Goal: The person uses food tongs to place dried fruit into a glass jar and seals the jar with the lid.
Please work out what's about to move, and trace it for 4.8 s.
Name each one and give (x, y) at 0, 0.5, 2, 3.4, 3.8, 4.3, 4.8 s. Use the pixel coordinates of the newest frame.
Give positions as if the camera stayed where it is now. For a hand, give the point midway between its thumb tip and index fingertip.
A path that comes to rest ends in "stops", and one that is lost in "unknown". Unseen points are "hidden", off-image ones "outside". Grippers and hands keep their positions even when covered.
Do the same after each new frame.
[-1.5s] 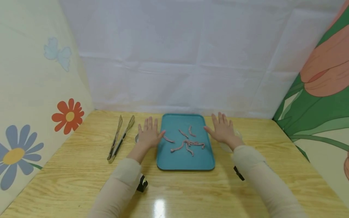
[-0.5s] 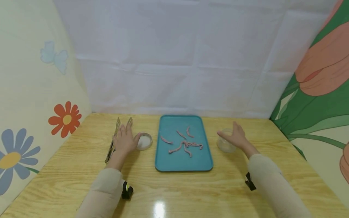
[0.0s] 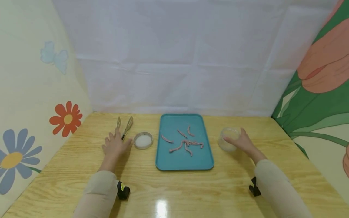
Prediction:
metal food tongs: (119, 136) (119, 138) (117, 139) (125, 128) (131, 128) (141, 132) (146, 138)
left hand: (118, 133) (111, 139) (110, 143) (115, 133) (120, 134) (128, 139) (133, 143)
right hand: (228, 132) (227, 136) (221, 138) (221, 138) (224, 138) stops

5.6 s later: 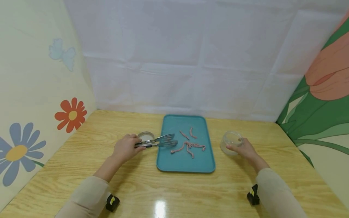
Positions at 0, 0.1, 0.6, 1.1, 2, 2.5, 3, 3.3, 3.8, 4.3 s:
metal food tongs: (152, 142) (152, 142) (152, 141) (153, 141) (153, 139) (153, 137) (156, 133) (159, 131) (172, 126) (189, 124)
pink dried fruit strip: (169, 141) (169, 141) (169, 140) (170, 138) (170, 135) (172, 133) (175, 129) (180, 125) (192, 121) (210, 119)
left hand: (138, 146) (138, 145) (139, 146) (139, 147) (138, 146) (138, 145) (141, 142) (145, 138) (158, 134) (174, 133)

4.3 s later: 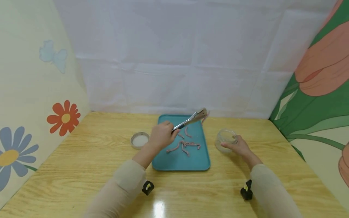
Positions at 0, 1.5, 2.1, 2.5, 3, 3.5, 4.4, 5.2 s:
metal food tongs: (184, 124) (205, 133) (196, 131) (189, 129) (175, 129) (162, 130) (152, 137) (149, 146)
pink dried fruit strip: (204, 117) (225, 140) stops
left hand: (169, 132) (192, 140) (182, 135) (175, 133) (162, 132) (150, 134) (140, 143) (135, 152)

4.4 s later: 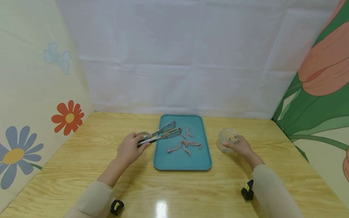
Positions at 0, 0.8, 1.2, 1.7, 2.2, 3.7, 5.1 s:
metal food tongs: (154, 137) (150, 146) (150, 149) (150, 149) (150, 149) (151, 144) (175, 131)
long pink dried fruit strip: (175, 149) (175, 149) (175, 149) (175, 149) (175, 146) (175, 137) (201, 122)
left hand: (141, 142) (137, 151) (137, 152) (136, 153) (136, 154) (136, 150) (162, 138)

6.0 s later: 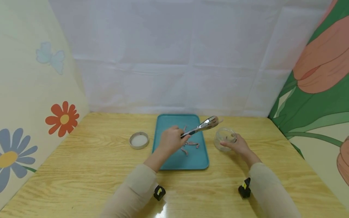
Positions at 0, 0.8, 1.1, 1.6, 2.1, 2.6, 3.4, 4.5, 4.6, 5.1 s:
metal food tongs: (194, 131) (205, 134) (206, 135) (207, 135) (208, 134) (205, 132) (204, 132) (173, 126) (170, 126) (162, 130)
long pink dried fruit strip: (218, 122) (228, 127) (228, 129) (229, 130) (230, 130) (227, 130) (224, 134) stops
left hand: (180, 138) (191, 141) (192, 142) (193, 142) (196, 142) (193, 140) (192, 140) (163, 133) (160, 134) (151, 137)

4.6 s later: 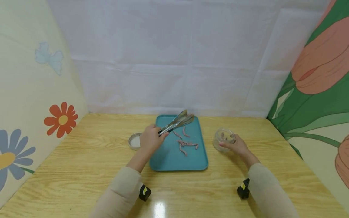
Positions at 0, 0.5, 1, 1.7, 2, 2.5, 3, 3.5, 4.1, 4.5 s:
metal food tongs: (169, 127) (161, 131) (160, 138) (161, 144) (161, 145) (161, 145) (161, 144) (161, 141) (168, 136) (178, 133)
curled pink dried fruit strip: (181, 142) (181, 142) (181, 142) (181, 142) (181, 141) (181, 140) (180, 136) (181, 131) (188, 126) (199, 123)
left hand: (159, 134) (150, 137) (148, 145) (147, 152) (147, 152) (147, 153) (146, 152) (148, 148) (155, 144) (165, 142)

